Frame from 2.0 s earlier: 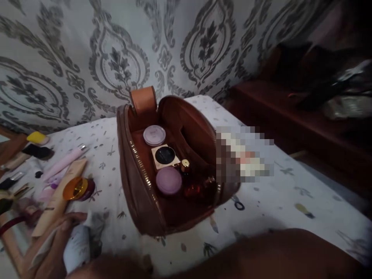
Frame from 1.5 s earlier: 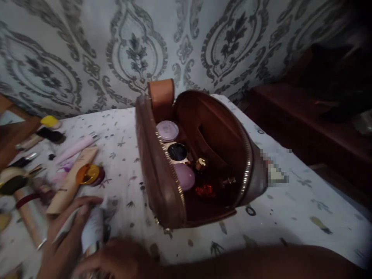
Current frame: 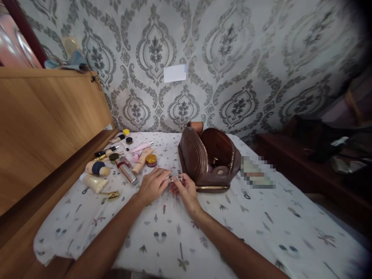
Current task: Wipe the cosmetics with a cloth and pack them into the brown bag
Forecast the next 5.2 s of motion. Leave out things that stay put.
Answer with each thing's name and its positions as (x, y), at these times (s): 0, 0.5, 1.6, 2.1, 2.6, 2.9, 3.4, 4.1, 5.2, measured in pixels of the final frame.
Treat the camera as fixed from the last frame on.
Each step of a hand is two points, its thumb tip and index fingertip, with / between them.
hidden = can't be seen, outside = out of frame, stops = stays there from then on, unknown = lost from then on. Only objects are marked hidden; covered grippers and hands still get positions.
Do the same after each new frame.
white tube with silver cap: (173, 179) (168, 177) (158, 173) (163, 173) (160, 171) (165, 173) (167, 173) (174, 175) (179, 179)
white wiping cloth: (157, 187) (156, 186) (156, 185) (160, 186) (157, 184) (161, 186) (165, 193) (162, 191) (173, 184)
left hand: (168, 179)/(175, 173) (156, 162)/(160, 164) (161, 167)/(160, 171) (164, 168)/(161, 170) (160, 166)/(158, 167) (164, 170)/(163, 166) (169, 174)/(170, 173) (165, 168)/(168, 170) (174, 190)/(177, 172)
right hand: (172, 175)/(176, 180) (173, 176)/(174, 178) (164, 200)/(164, 185) unknown

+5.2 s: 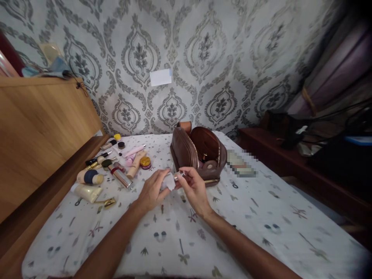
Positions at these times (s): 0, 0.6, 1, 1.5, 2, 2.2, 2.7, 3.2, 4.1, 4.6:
white tube with silver cap: (174, 177) (181, 179) (180, 178) (182, 178) (234, 147) (233, 143) (219, 147) (205, 156) hidden hidden
white wiping cloth: (168, 183) (175, 191) (171, 191) (172, 187) (181, 194) hidden hidden hidden hidden hidden
left hand: (170, 188)/(171, 171) (172, 192)/(177, 177) (169, 185)/(176, 180) (168, 187)/(174, 180) (182, 184)/(187, 178) (202, 180)/(207, 163) (201, 181)/(211, 171) (201, 182)/(211, 169) (206, 187)/(211, 167) (201, 196)/(205, 182)
right hand: (177, 174)/(179, 171) (182, 177)/(183, 174) (180, 177)/(184, 175) (184, 178)/(189, 176) (249, 138)/(248, 133) (242, 136)/(241, 132) (221, 144)/(219, 141) (206, 155)/(203, 154) (205, 164)/(198, 160) (201, 163)/(194, 161)

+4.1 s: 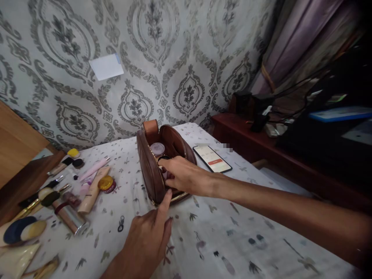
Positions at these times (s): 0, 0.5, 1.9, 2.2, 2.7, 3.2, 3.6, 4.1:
white wiping cloth: hidden hidden (123, 228) (109, 232) (111, 239) (112, 216) (118, 219) (119, 223)
left hand: (170, 218)/(172, 189) (163, 236)/(168, 211) (118, 205)/(124, 211) (108, 207)/(110, 206) (110, 211)/(109, 214) (116, 214)/(123, 207) (115, 219)/(126, 205) (118, 216)/(124, 211)
right hand: (169, 180)/(160, 175) (163, 181)/(154, 180) (128, 236)/(115, 229) (118, 225)/(108, 217) (109, 223)/(115, 210) (80, 206)/(86, 203) (64, 196)/(63, 194) (62, 196)/(60, 192)

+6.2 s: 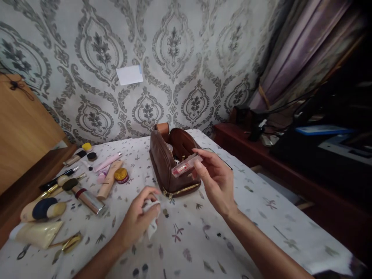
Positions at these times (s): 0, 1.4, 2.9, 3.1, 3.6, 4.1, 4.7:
white wiping cloth: (151, 217) (181, 205) (160, 204) (143, 193) (133, 190) (121, 186) (107, 180)
left hand: (160, 203)/(159, 197) (184, 207)/(187, 186) (164, 199)/(169, 191) (146, 188)/(150, 183) (136, 186)/(138, 182) (123, 181)/(125, 178) (108, 178)/(105, 173)
right hand: (195, 160)/(193, 151) (189, 168)/(185, 163) (208, 169)/(200, 164) (198, 180)/(189, 175) (139, 195)/(134, 190) (129, 179)/(129, 168) (122, 183)/(123, 175)

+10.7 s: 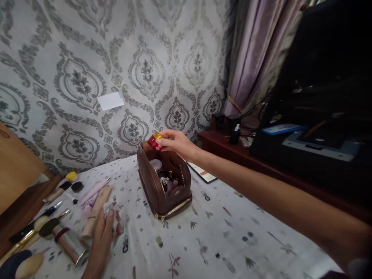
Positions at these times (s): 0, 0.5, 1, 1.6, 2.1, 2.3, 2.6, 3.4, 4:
white wiping cloth: (113, 218) (116, 220) (118, 219) (118, 220) (119, 217) (119, 216) (117, 219) (122, 224) (115, 212)
red jar with gold lid: (155, 142) (158, 162) hidden hidden hidden hidden (163, 171) hidden hidden
left hand: (114, 209)/(116, 207) (120, 207)/(119, 212) (122, 208)/(122, 216) (123, 210)/(122, 220) (125, 208)/(122, 218) (124, 208)/(121, 215) (121, 209)/(121, 213) (117, 220)/(124, 207) (113, 215)/(118, 208)
right hand: (154, 142)/(155, 139) (163, 169)/(162, 163) (165, 174)/(163, 165) (169, 172)/(163, 172) (167, 175)/(163, 170) (166, 172)/(163, 167) (154, 154)/(159, 158) (126, 229)/(120, 227) (113, 222)/(116, 211)

